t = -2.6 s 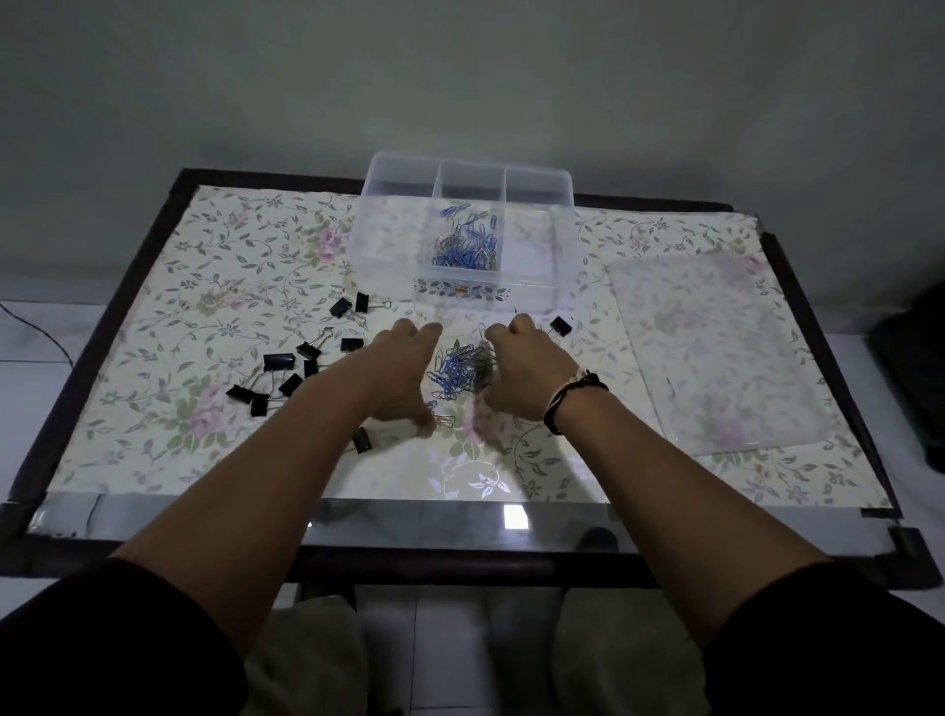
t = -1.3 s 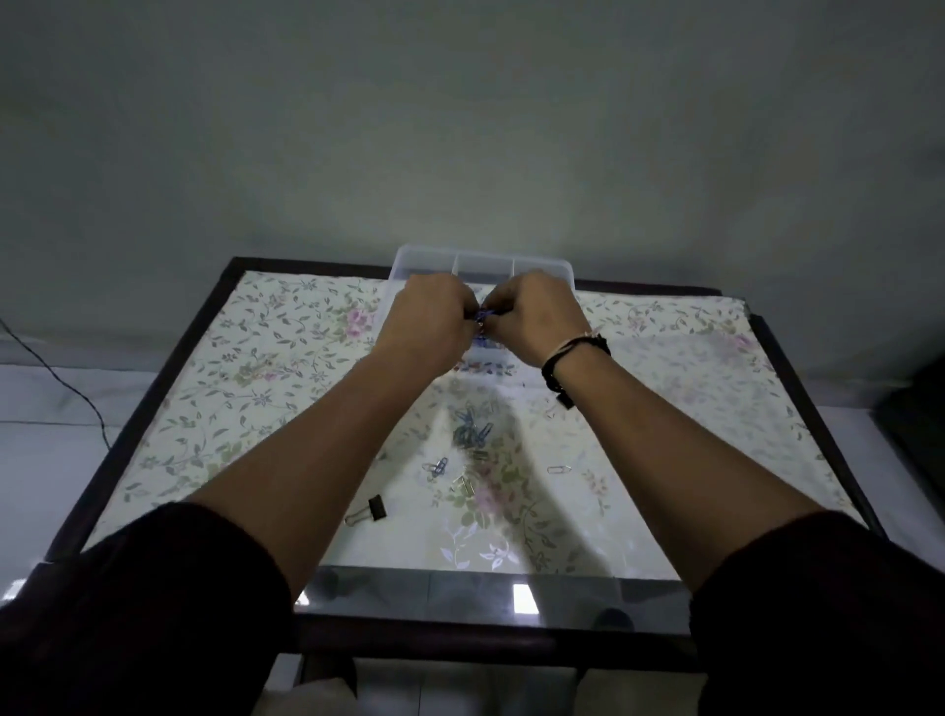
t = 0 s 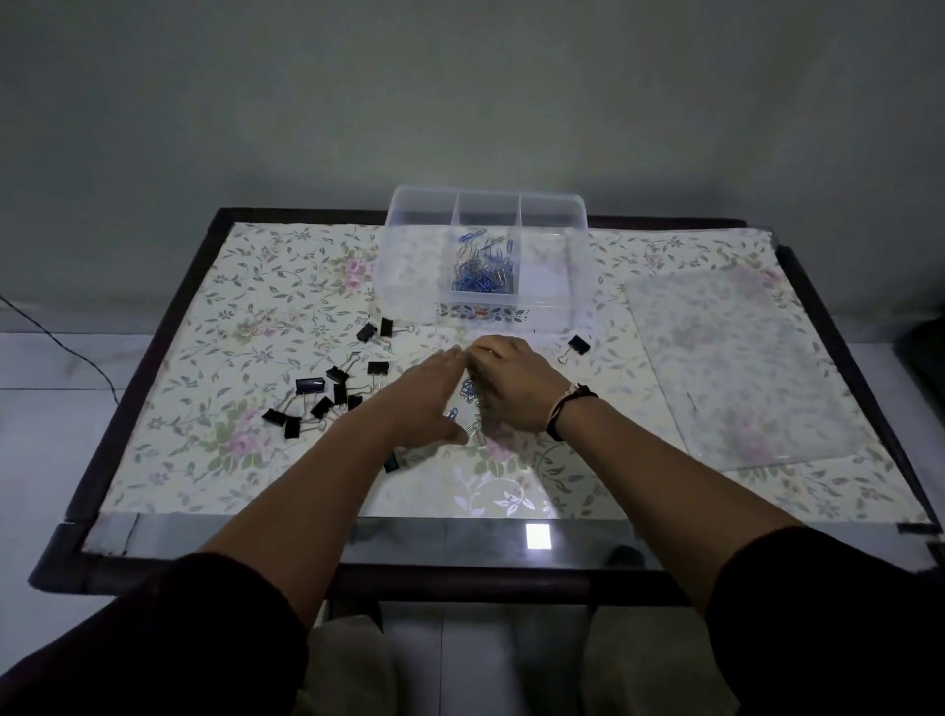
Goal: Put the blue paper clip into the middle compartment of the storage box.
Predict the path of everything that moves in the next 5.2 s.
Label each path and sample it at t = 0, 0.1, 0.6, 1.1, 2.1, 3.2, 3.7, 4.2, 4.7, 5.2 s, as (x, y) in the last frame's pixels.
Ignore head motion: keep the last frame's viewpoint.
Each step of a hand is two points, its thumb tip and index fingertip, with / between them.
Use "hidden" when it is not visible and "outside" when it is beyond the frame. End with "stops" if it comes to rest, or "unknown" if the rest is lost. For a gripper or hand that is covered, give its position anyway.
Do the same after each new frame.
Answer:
bunch of blue paper clips: (468, 390) (466, 391) (475, 397) (476, 384) (491, 237) hidden hidden hidden hidden hidden
small bunch of blue paper clips: hidden hidden hidden hidden (476, 403) (474, 405) (471, 398) (478, 370) (483, 243) hidden
left hand: (468, 438)/(463, 345) (468, 431)/(461, 346) (466, 420)/(456, 379) (458, 386)/(467, 388) (477, 246)/(480, 229) (451, 432)/(441, 409) (458, 400)/(460, 396) (472, 382)/(472, 383) (474, 249)/(476, 242) (461, 361)/(463, 346)
right hand: (486, 388)/(478, 364) (487, 403)/(475, 380) (478, 447)/(503, 389) (479, 389)/(483, 391) (509, 241)/(503, 241) (497, 432)/(504, 412) (488, 398)/(479, 393) (493, 373)/(490, 375) (495, 246)/(490, 245) (524, 358)/(519, 350)

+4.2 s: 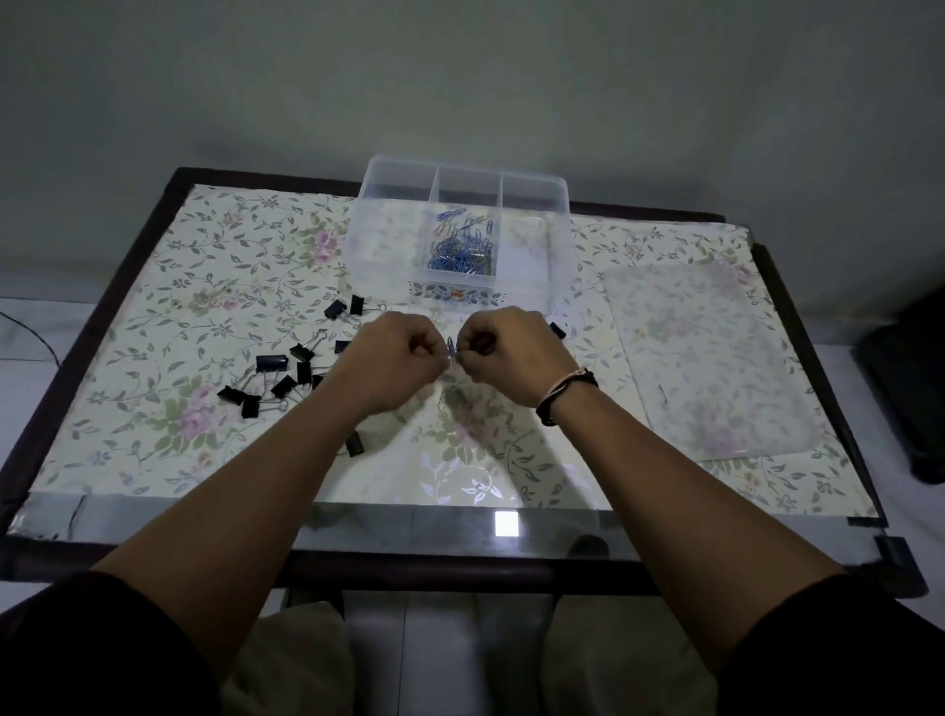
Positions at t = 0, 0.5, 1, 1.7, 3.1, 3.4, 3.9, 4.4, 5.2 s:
small bunch of blue paper clips: (450, 350) (461, 219) hidden hidden hidden hidden hidden hidden hidden
few blue paper clips: hidden (452, 385) (452, 385) (447, 374) (438, 348) (442, 372) (461, 381) (462, 318) (463, 221)
left hand: (443, 362)/(444, 363) (452, 223)/(454, 217) (433, 340)/(436, 325) (440, 374)/(438, 372) (419, 350)/(436, 348) (429, 368)/(435, 372) (455, 393)/(454, 386) (454, 383)/(450, 377) (456, 233)/(444, 217)
right hand: (466, 354)/(463, 356) (474, 221)/(469, 221) (499, 340)/(493, 331) (463, 373)/(452, 368) (466, 408)/(462, 399) (463, 415)/(463, 404) (512, 376)/(507, 367) (506, 378)/(496, 377) (492, 216)/(486, 228)

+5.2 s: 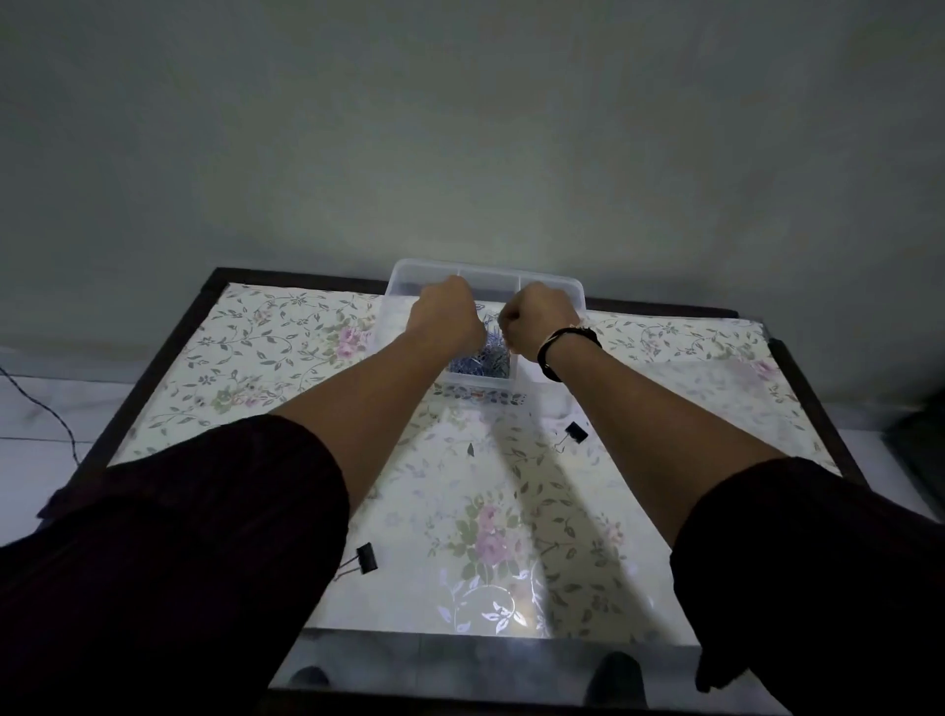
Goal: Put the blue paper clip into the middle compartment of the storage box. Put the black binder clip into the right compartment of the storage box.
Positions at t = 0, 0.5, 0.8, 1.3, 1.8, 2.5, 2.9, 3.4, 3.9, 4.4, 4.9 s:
black binder clip: (576, 431) (576, 431) (576, 431) (564, 440) (542, 456) (506, 484) (483, 492) (472, 503) (460, 514) (448, 526) (447, 524)
black binder clip: (366, 558) (366, 558) (366, 558) (366, 558) (343, 565) (308, 575) (330, 574) (250, 489) hidden hidden hidden
black binder clip: (335, 493) (335, 493) (335, 493) (335, 493) (335, 493) (335, 493) (335, 493) (335, 493) (335, 490) (443, 503) (435, 497)
left hand: (477, 338)/(465, 323) (429, 417)/(422, 408) (422, 472)/(411, 470) (410, 512)/(389, 484) (379, 563)/(363, 521) (315, 605)/(287, 567) (307, 589)/(310, 557) (270, 479)/(276, 482) (244, 498)/(217, 511) (277, 522)/(252, 506) (270, 510)/(275, 493)
right hand: (512, 322)/(506, 332) (584, 412)/(566, 406) (588, 441)/(623, 452) (554, 457)/(571, 461) (532, 468)/(543, 481) (511, 484)/(513, 482) (484, 493)/(477, 487) (367, 489)/(398, 494) (308, 506)/(349, 493) (408, 491)/(415, 507) (403, 487)/(423, 500)

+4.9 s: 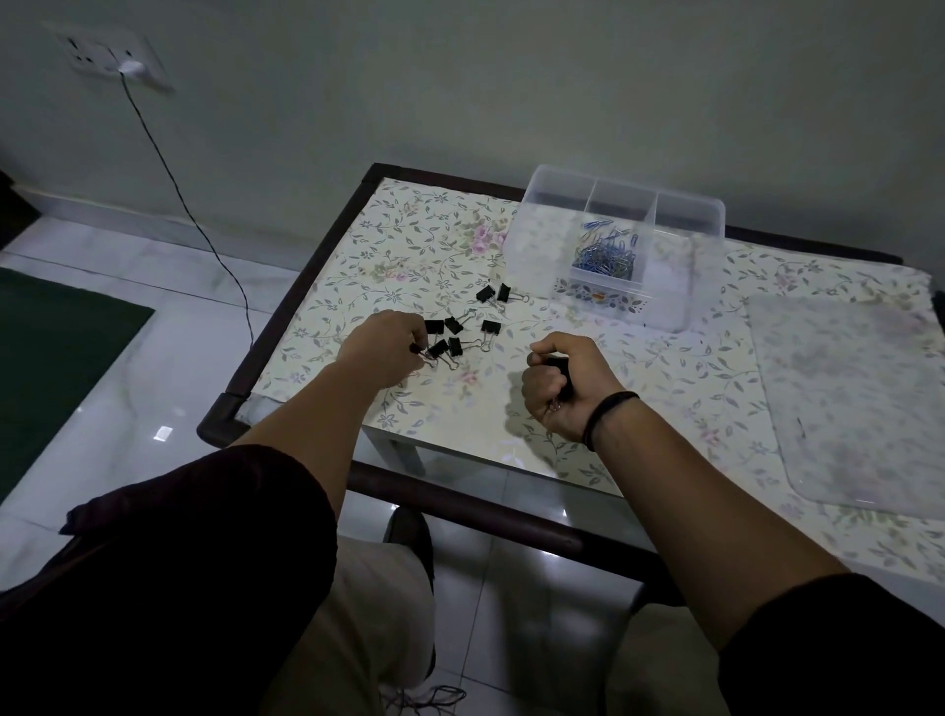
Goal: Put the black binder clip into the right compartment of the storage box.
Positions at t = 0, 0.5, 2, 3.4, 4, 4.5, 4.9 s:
black binder clip: (564, 388) (543, 379) hidden (732, 269) hidden hidden hidden
black binder clip: (490, 326) (490, 326) (535, 339) (721, 259) hidden hidden hidden
black binder clip: (434, 326) (434, 326) (430, 325) (591, 250) hidden hidden hidden
black binder clip: (557, 366) (535, 359) hidden hidden hidden hidden hidden
black binder clip: (415, 348) (400, 347) (394, 346) (394, 346) hidden hidden hidden
left hand: (416, 360)/(421, 347) (405, 333)/(405, 338) (425, 308)/(400, 318) (609, 230)/(621, 219) (709, 179)/(705, 206) (634, 189)/(623, 203) (422, 318)/(432, 307)
right hand: (531, 353)/(548, 364) (511, 340)/(516, 354) (510, 327)/(509, 332) (717, 234)/(691, 229) (731, 189)/(713, 208) (658, 249)/(658, 242) (521, 305)/(512, 305)

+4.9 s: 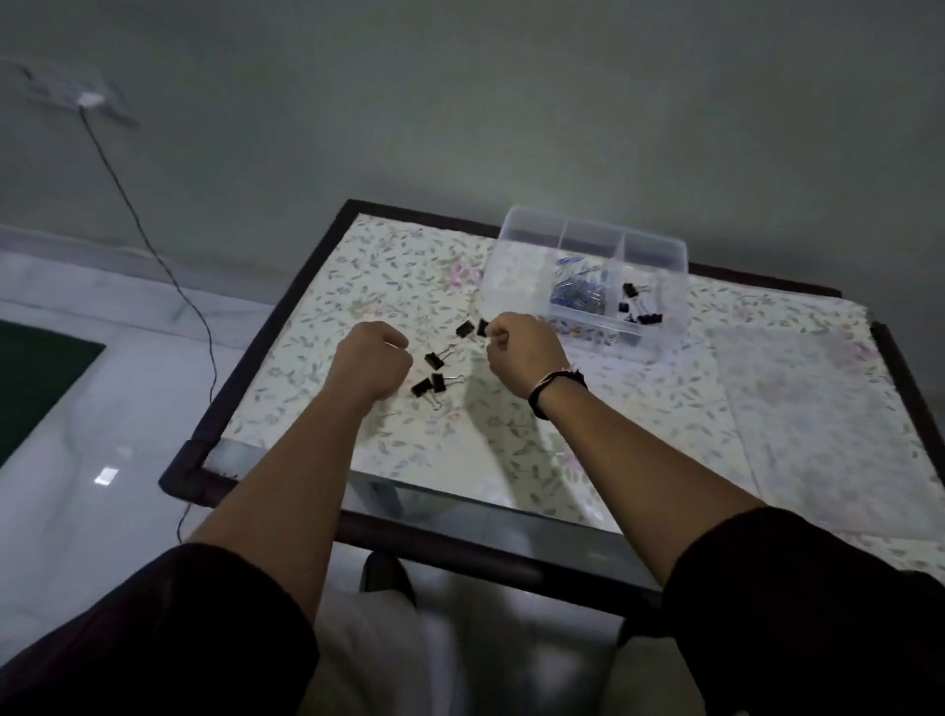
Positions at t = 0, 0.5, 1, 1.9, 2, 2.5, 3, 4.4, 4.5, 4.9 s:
black binder clip: (464, 329) (464, 329) (464, 329) (455, 332) (462, 336) (502, 358) hidden (574, 348) (603, 345) (699, 322)
black binder clip: (483, 328) (490, 345) (498, 364) (513, 372) (515, 373) (524, 378) hidden hidden hidden hidden
black binder clip: (439, 382) (439, 382) (439, 382) (439, 382) (439, 382) (439, 382) (439, 382) (441, 360) (441, 358) hidden
black binder clip: (421, 387) (421, 387) (421, 387) (414, 390) (417, 392) (391, 368) (362, 343) hidden hidden hidden
left hand: (402, 357)/(412, 346) (376, 386)/(369, 367) (374, 401)/(364, 393) (433, 376)/(401, 373) (433, 385)/(406, 372) (418, 391)/(406, 389) (368, 339)/(370, 333) (449, 386)/(430, 382) (451, 374)/(440, 376) (559, 295)/(563, 298)
right hand: (500, 342)/(491, 342) (496, 334)/(485, 322) (477, 355)/(474, 353) (459, 336)/(470, 339) (460, 325)/(475, 336) (493, 339)/(495, 353) (426, 355)/(461, 358) (561, 321)/(557, 345) (590, 315)/(589, 338) (694, 294)/(666, 298)

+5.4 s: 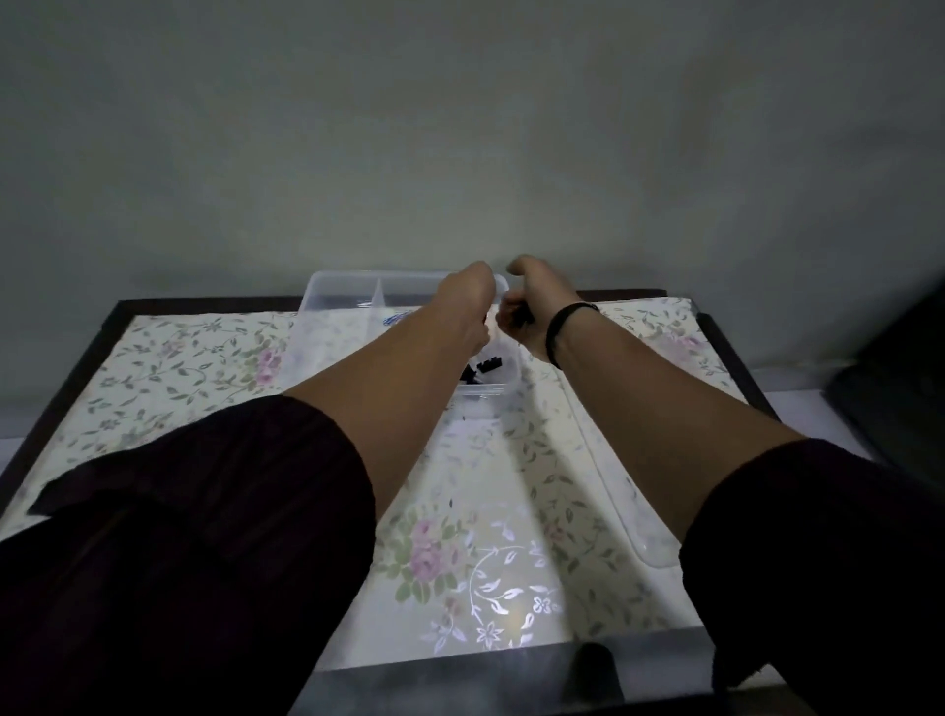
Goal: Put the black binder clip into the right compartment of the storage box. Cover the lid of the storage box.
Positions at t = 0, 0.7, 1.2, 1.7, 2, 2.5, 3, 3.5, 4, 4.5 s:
clear plastic storage box: (402, 337) (402, 337) (411, 345) (416, 427) stops
translucent plastic lid: (635, 450) (635, 450) (635, 450) (635, 450) (635, 450) (635, 450) (635, 450) (635, 450) (635, 450) (667, 435)
left hand: (493, 287)/(497, 292) (269, 355)/(267, 358) (287, 365)/(282, 371) (273, 493)/(262, 494) (243, 469)/(238, 479) (86, 484)/(97, 484) (49, 489)/(63, 487) (119, 422)/(134, 418) (401, 374)/(408, 381) (627, 363)/(613, 363)
right hand: (510, 275)/(505, 287) (520, 356)/(538, 369) (530, 370)/(535, 377) (554, 469)/(565, 485) (504, 437)/(529, 449) (212, 496)/(212, 515) (217, 540)/(191, 553) (301, 439)/(294, 431) (521, 402)/(493, 397) (735, 539)/(753, 541)

